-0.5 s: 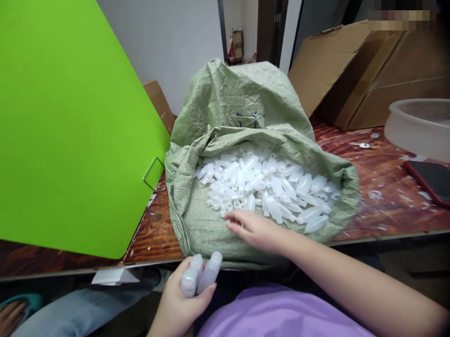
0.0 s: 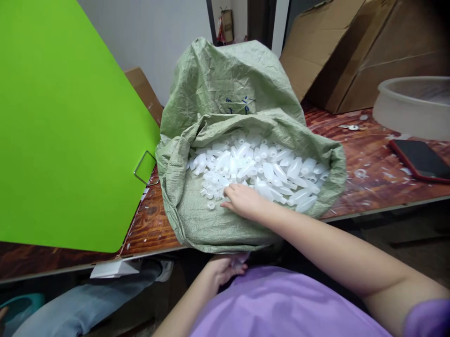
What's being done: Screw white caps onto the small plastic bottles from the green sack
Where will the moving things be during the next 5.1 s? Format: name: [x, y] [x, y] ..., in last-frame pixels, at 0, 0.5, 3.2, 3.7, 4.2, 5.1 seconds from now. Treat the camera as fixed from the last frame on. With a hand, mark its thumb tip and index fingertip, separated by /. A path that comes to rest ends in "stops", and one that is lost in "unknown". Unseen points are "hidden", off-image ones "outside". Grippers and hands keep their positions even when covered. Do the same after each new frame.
bunch of small translucent plastic bottles: hidden hidden [199, 170] [191, 173] [193, 166] [234, 217]
small white cap: hidden [260, 216] hidden hidden [253, 215] [249, 212]
right hand: [223, 205]/[226, 198] [259, 218]/[253, 213] unknown

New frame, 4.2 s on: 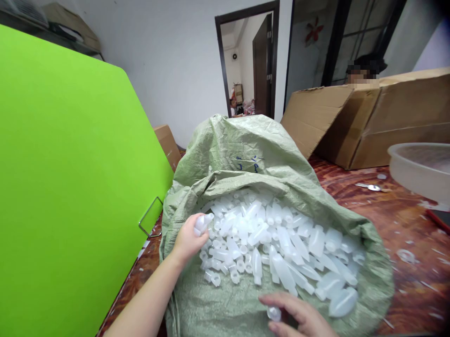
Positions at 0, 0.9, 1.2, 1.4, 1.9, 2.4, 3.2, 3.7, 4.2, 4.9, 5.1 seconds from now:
bunch of small translucent plastic bottles: [202, 223] [248, 313] [245, 314] [246, 307] [242, 307] [233, 318] [198, 285] [198, 280] [205, 273] [212, 275] [210, 272]
small white cap: [274, 314] [268, 308] [271, 312] [268, 304] [260, 305] [248, 311] hidden hidden hidden hidden hidden
small white cap: hidden hidden hidden hidden hidden hidden hidden [229, 290] [236, 282] [236, 288] [232, 284]
left hand: [205, 231]/[205, 217] [251, 336]/[258, 314] outside/[257, 319] [247, 333]/[254, 313] [239, 326]/[248, 308] [226, 332]/[239, 307] [199, 274]/[202, 266] [202, 265]/[198, 259] [209, 261]/[205, 255] [212, 260]/[211, 256] [210, 259]/[208, 256]
right hand: [270, 323]/[259, 304] [264, 299]/[283, 319] [266, 317]/[270, 318] [265, 310]/[263, 294] [264, 310]/[260, 300] [251, 320]/[245, 313] [234, 284]/[233, 284] [225, 302]/[220, 286] [231, 292]/[227, 270] [237, 281]/[236, 302] [229, 298]/[230, 277]

